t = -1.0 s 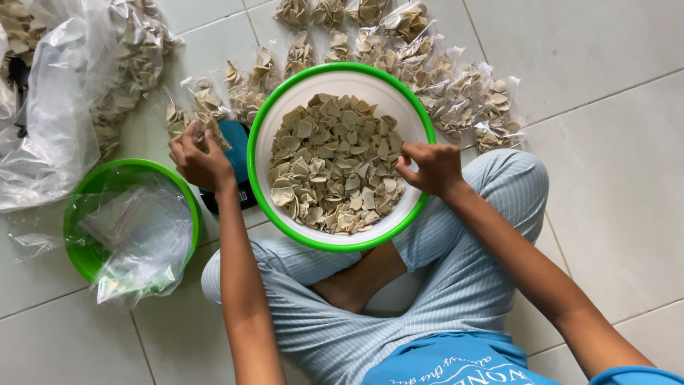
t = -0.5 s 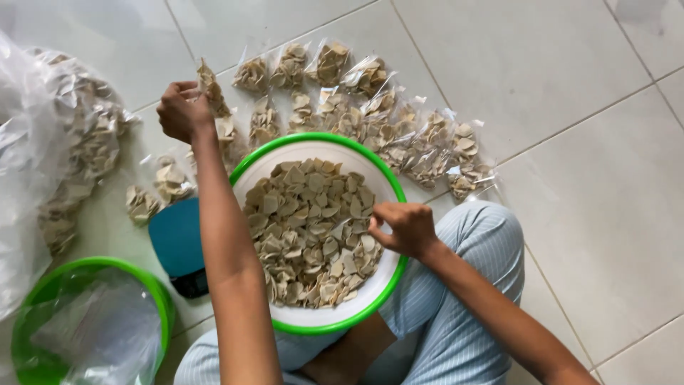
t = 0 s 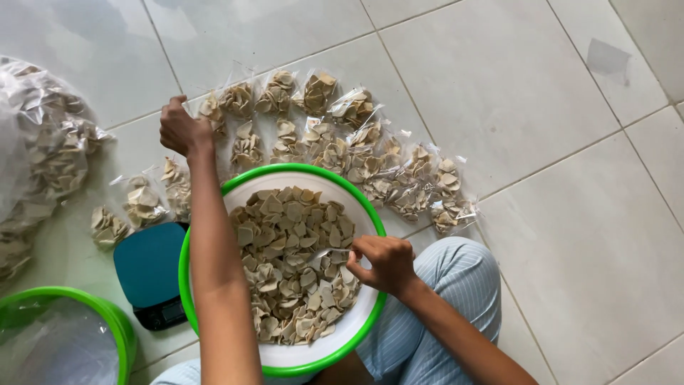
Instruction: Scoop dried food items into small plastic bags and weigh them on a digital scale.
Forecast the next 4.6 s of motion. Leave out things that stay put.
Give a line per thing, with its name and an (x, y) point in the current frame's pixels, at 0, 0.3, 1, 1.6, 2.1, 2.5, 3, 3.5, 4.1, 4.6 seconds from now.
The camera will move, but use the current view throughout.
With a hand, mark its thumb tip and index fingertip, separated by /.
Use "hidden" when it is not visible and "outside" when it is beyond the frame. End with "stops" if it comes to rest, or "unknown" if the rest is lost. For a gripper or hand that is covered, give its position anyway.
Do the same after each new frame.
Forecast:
small filled bag of dried chips: (212, 115) (202, 127) stops
metal spoon: (326, 255) (325, 259) (327, 257) (330, 255) (322, 254) (310, 223) (290, 255) (301, 256) (297, 250) hidden
small clear plastic bag: hidden hidden hidden outside (141, 325) (290, 274) (285, 302) (299, 314) (302, 324) (281, 307)
left hand: (204, 122)/(188, 105) (152, 191)/(147, 178) (74, 361)/(80, 363) outside (193, 343)/(211, 341) (279, 300)/(260, 287) (275, 308)/(279, 282) (288, 291)/(284, 288) (298, 295)/(289, 293) (252, 303)/(246, 296)
right hand: (353, 253)/(360, 258) (352, 258)/(362, 263) (354, 254)/(360, 262) (353, 252)/(363, 260) (347, 267)/(364, 263) (308, 281)/(325, 260) (300, 302)/(315, 286) (298, 298)/(309, 294) (303, 306)/(326, 289) (299, 289)/(318, 293)

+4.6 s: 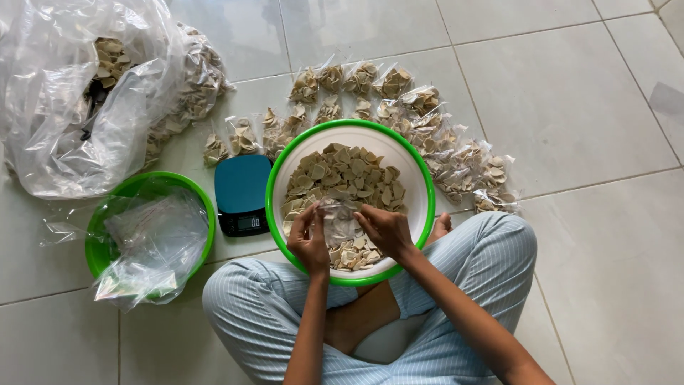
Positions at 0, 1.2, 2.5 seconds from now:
small clear plastic bag: (339, 222) (354, 226) (331, 216)
left hand: (321, 208)/(317, 203) (363, 225)/(364, 223) (288, 216)/(302, 195)

